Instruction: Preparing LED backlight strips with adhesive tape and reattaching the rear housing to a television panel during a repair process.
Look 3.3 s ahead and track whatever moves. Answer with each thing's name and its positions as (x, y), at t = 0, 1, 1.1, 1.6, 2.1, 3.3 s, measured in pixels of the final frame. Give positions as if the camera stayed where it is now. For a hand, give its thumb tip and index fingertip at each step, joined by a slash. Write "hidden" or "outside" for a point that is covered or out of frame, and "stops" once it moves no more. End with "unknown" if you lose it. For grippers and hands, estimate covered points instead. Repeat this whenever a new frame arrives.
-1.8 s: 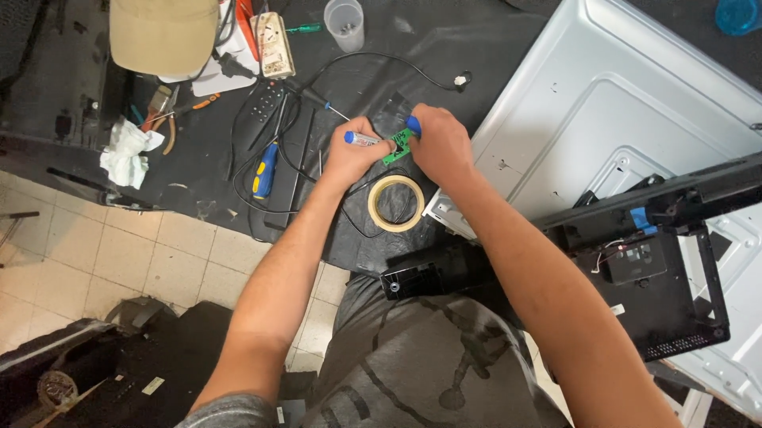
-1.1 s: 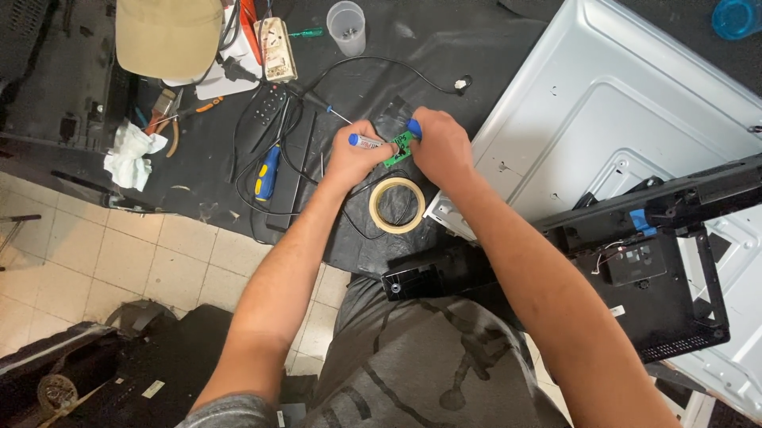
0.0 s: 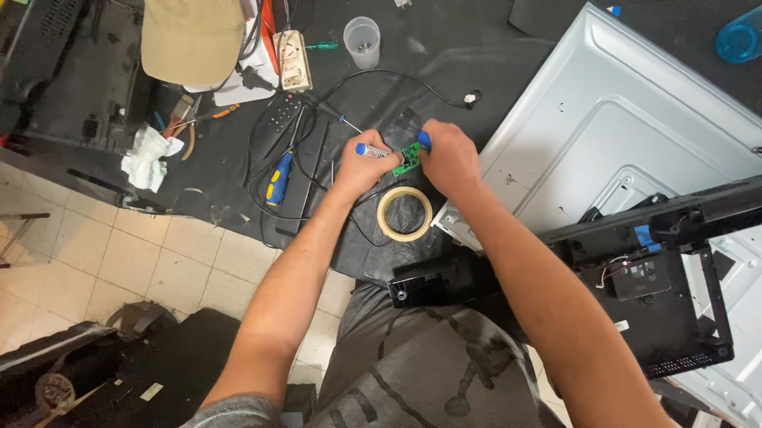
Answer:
white and blue marker pen: (373, 151) (374, 149) (379, 147) (344, 149) (474, 281) (492, 215)
blue marker cap: (424, 140) (446, 142) (452, 141) (487, 170) (579, 404) outside
small green circuit board: (408, 159) (420, 162) (425, 160) (413, 161) stops
black TV rear housing: (625, 279) (625, 279) (625, 279) (625, 279) (606, 283) (662, 269)
left hand: (397, 156)/(388, 152) (394, 159)/(387, 157) (401, 156)/(392, 153) (377, 141)/(377, 136) (475, 322)/(502, 258) (501, 247)/(484, 183)
right hand: (423, 152)/(429, 145) (433, 156)/(435, 143) (438, 154)/(443, 142) (459, 157)/(471, 161) (530, 394)/(579, 397) (738, 178)/outside

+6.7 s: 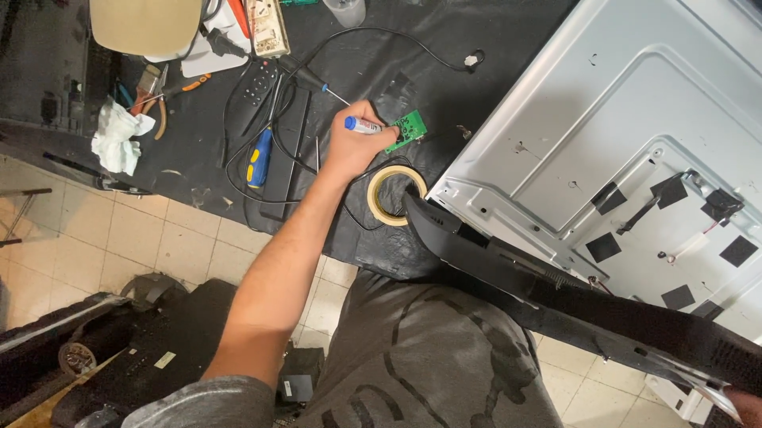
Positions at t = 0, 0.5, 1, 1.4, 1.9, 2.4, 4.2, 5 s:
white and blue marker pen: (364, 126) (365, 124) (362, 119) (366, 122) (366, 123) (368, 124) (314, 113) (451, 328)
black TV rear housing: hidden hidden (625, 306) (627, 308) (625, 310) (626, 310) hidden (660, 228)
left hand: (397, 131)/(381, 128) (398, 129)/(382, 126) (398, 121)/(373, 127) (401, 123)/(376, 129) (401, 123)/(377, 130) (401, 127)/(373, 131) (335, 102)/(335, 98) (437, 307)/(436, 310)

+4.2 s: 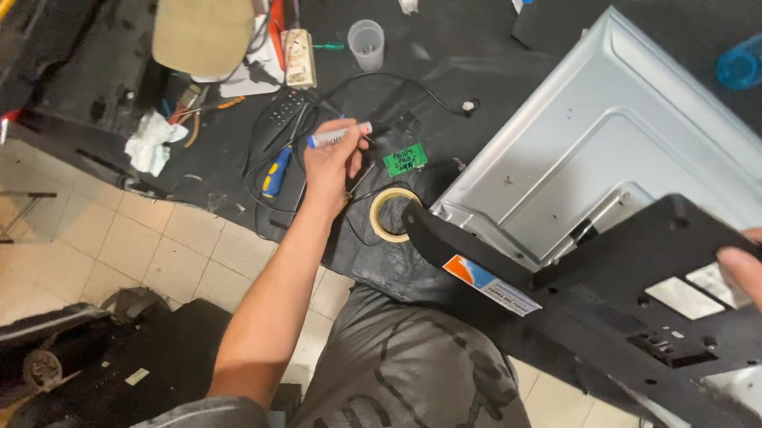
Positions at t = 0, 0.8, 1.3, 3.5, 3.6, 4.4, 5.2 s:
white and blue marker pen: (337, 136) (439, 299) (361, 270) (222, 171) (230, 163) stops
blue marker cap: hidden (523, 272) (435, 276) (237, 143) (242, 137) stops
left hand: (355, 129)/(355, 126) (432, 301)/(430, 305) (350, 263)/(350, 269) (194, 204)/(193, 198) (201, 234)/(201, 229) (65, 257)/(69, 260) outside

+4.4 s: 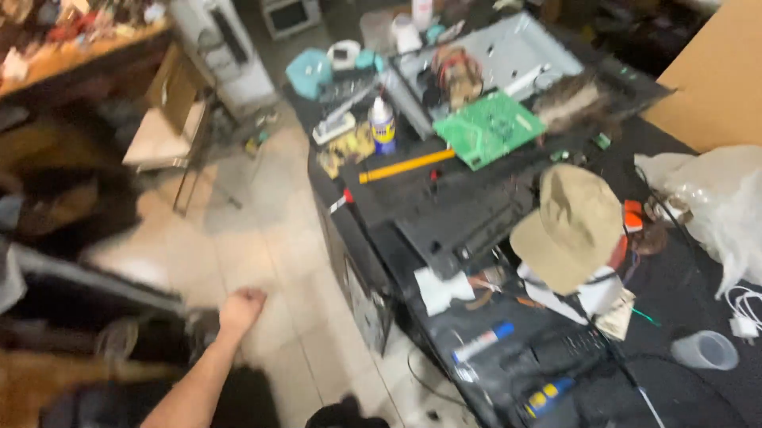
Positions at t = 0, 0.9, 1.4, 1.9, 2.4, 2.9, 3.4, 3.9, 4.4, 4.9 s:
white squeeze bottle with red straw: (421, 10) outside (429, 13) outside outside outside outside outside outside outside
white paper tissue: (444, 289) (444, 289) (444, 289) (444, 289) (444, 289) (453, 316) (601, 408) (588, 422) (579, 417) (567, 397)
left hand: (266, 292)/(261, 293) outside outside (404, 15)/outside (409, 344)/(416, 338) (453, 318)/(445, 308) (590, 416)/(596, 398) outside/(586, 411) (561, 414)/(574, 416) (550, 395)/(564, 397)

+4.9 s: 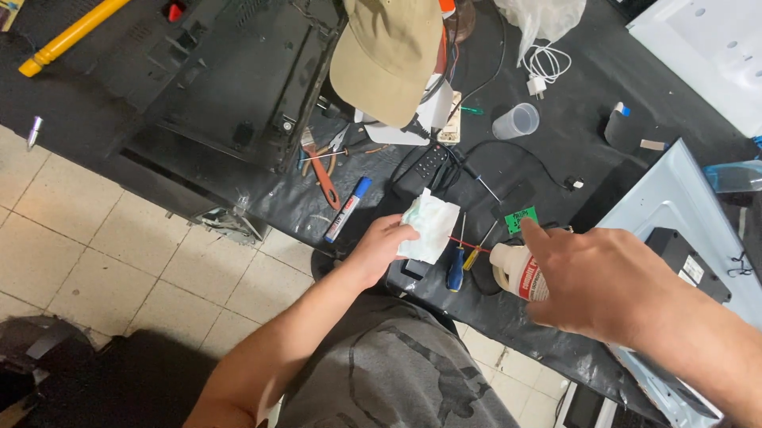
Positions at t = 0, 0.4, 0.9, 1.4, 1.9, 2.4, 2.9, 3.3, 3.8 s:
small green circuit board: (520, 220) (520, 220) (520, 220) (520, 220) (520, 220) (520, 220) (520, 220) (512, 220) (510, 203)
white squeeze bottle with red straw: (526, 272) (527, 262) (530, 260) (519, 261) (356, 211) (308, 203) (300, 204) stops
white paper tissue: (429, 227) (428, 227) (436, 230) (431, 228) (261, 247) (255, 265) (313, 276) (434, 238) (476, 264)
left hand: (416, 235)/(426, 227) (416, 233)/(427, 227) (425, 235)/(436, 231) (417, 233)/(429, 227) (262, 262)/(259, 246) (265, 271)/(252, 257) (322, 286)/(314, 264) (443, 249)/(425, 232) (486, 271)/(472, 253)
right hand: (541, 301)/(528, 216) (564, 287)/(548, 235) (575, 281)/(564, 249) (545, 286)/(530, 225) (344, 244)/(366, 178) (293, 227)/(316, 180) (319, 235)/(340, 182) (524, 229)/(518, 220) (530, 217)/(534, 207)

